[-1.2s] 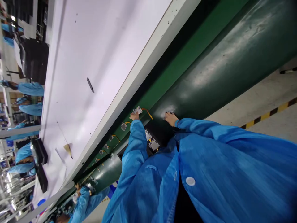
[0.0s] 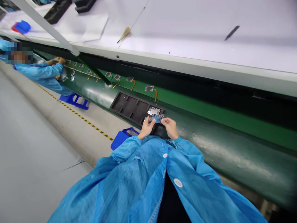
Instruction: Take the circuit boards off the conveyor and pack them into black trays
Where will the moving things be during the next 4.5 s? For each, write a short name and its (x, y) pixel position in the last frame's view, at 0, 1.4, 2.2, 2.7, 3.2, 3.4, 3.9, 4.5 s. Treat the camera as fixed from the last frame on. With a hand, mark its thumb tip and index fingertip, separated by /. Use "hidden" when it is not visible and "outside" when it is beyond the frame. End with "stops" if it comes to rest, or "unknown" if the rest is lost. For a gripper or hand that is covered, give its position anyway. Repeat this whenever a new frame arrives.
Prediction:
circuit board with orange ribbon cable: (156, 118) (142, 106) stops
circuit board with orange ribbon cable: (149, 88) (149, 88) (158, 91) (167, 94) (154, 112) (149, 118) (142, 121) (138, 115)
left hand: (156, 119)/(154, 119) (141, 99)/(140, 97) unknown
right hand: (160, 119)/(162, 121) (172, 124)/(171, 124) (171, 121)/(169, 121) (171, 104)/(172, 102) (158, 112)/(160, 111) (153, 117)/(156, 116) (147, 126)/(151, 124) (168, 128)/(170, 128)

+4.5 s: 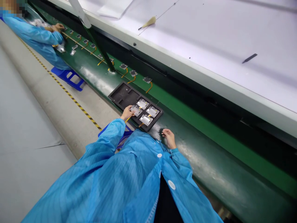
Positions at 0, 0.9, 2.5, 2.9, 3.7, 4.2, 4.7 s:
circuit board with orange ribbon cable: (147, 80) (147, 80) (157, 82) (145, 95) (133, 103) (131, 95) (135, 96)
left hand: (136, 112)/(135, 108) (135, 104)/(134, 100) (160, 85)/(159, 83) (145, 98)/(140, 99) (136, 105)/(134, 104) (131, 97)/(130, 96) (134, 99)/(133, 95)
right hand: (162, 130)/(163, 131) (160, 130)/(160, 131) (160, 137)/(158, 142) (151, 104)/(154, 105) (137, 105)/(142, 106) (148, 109)/(151, 111) (157, 116)/(162, 116)

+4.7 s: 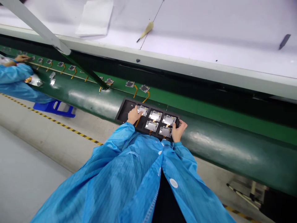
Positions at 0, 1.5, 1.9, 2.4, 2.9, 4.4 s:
circuit board with orange ribbon cable: (144, 89) (157, 92) (152, 119) (141, 122) hidden (139, 120)
circuit board with orange ribbon cable: (130, 84) (130, 84) (130, 84) (130, 84) (130, 84) (145, 86)
left hand: (142, 112)/(139, 109) (155, 93)/(151, 92) (152, 121)/(148, 121) (141, 122)/(140, 121) unknown
right hand: (174, 123)/(178, 121) (172, 118)/(171, 117) (157, 120)/(159, 121) (149, 126)/(151, 122) (173, 124)/(176, 123) (175, 125)/(179, 125)

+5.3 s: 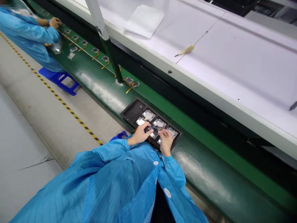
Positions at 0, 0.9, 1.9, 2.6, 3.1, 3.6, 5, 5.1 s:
circuit board with orange ribbon cable: (155, 129) (138, 105) stops
circuit board with orange ribbon cable: (136, 84) (136, 84) (136, 84) (151, 85) (163, 86) (164, 115) (131, 110) (131, 110)
left hand: (153, 130)/(151, 128) (137, 106)/(136, 105) (139, 91)/(139, 87) unknown
right hand: (158, 130)/(161, 130) (167, 135)/(166, 135) (172, 137)/(178, 138) (174, 136)/(178, 139) (176, 134)/(179, 136) (165, 123)/(164, 124) (174, 145)/(177, 145) (173, 145)/(176, 145)

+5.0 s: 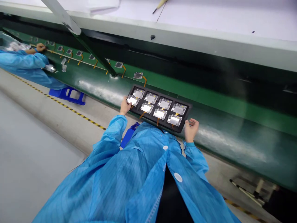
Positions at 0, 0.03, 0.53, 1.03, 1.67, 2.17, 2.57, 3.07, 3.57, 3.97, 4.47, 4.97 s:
black compartment tray: (156, 108) (156, 108) (157, 108) (159, 109) (202, 105) (238, 138) (244, 141) stops
circuit board with orange ribbon cable: (165, 103) (165, 103) (165, 103) (169, 105) (223, 106) (252, 137) (255, 138) stops
circuit board with orange ribbon cable: (160, 113) (160, 113) (160, 113) (164, 115) (213, 119) (245, 147) (249, 149) stops
circuit board with orange ribbon cable: (151, 98) (151, 98) (151, 98) (155, 99) (205, 94) (235, 129) (237, 130) stops
circuit board with orange ribbon cable: (147, 108) (147, 108) (147, 108) (150, 109) (195, 106) (228, 138) (231, 140) stops
circuit board with orange ribbon cable: (138, 93) (138, 93) (138, 93) (142, 94) (187, 83) (217, 121) (219, 124) stops
circuit board with orange ribbon cable: (133, 100) (133, 100) (134, 103) (138, 103) (177, 93) (212, 130) (215, 132) stops
circuit board with orange ribbon cable: (138, 76) (138, 76) (138, 76) (138, 76) (138, 76) (138, 76) (138, 76) (149, 78) (151, 79) (166, 96) (170, 114) (172, 116)
circuit board with orange ribbon cable: (179, 108) (179, 108) (179, 108) (184, 110) (243, 118) (274, 146) stops
circuit board with orange ribbon cable: (174, 120) (174, 120) (174, 120) (179, 122) (232, 131) (266, 157) (270, 158) stops
left hand: (131, 104)/(129, 98) (131, 104)/(129, 98) (130, 104)/(128, 100) (130, 100)/(129, 100) (176, 87)/(172, 87) (210, 126)/(206, 121) (161, 85)/(159, 84) (148, 86)/(149, 77) (149, 83)/(150, 78) (163, 99)/(162, 97) (168, 117)/(167, 114) (172, 116)/(169, 114)
right hand: (186, 121)/(189, 120) (185, 121)/(189, 120) (182, 117)/(186, 117) (185, 118)/(188, 117) (200, 137)/(191, 137) (187, 141)/(186, 143) (204, 139)/(204, 143) (209, 136)/(215, 142) (199, 133)/(205, 135) (175, 105)/(176, 104) (174, 115)/(175, 115) (176, 118)/(175, 120)

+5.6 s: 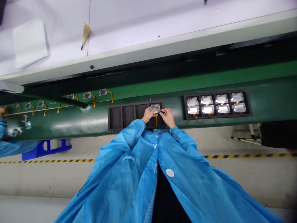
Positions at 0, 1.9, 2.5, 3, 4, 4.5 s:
circuit board with orange ribbon cable: (103, 92) (109, 89) (149, 111) (156, 116) stops
left hand: (157, 108)/(155, 108) (110, 89)/(108, 89) (148, 113)/(142, 115) (156, 116)/(152, 116) (156, 117)/(154, 117) (148, 120)/(147, 119)
right hand: (159, 113)/(160, 111) (159, 111)/(159, 112) (152, 112)/(153, 113) (158, 114)/(159, 118) (161, 120)/(160, 117) (155, 119)/(153, 113)

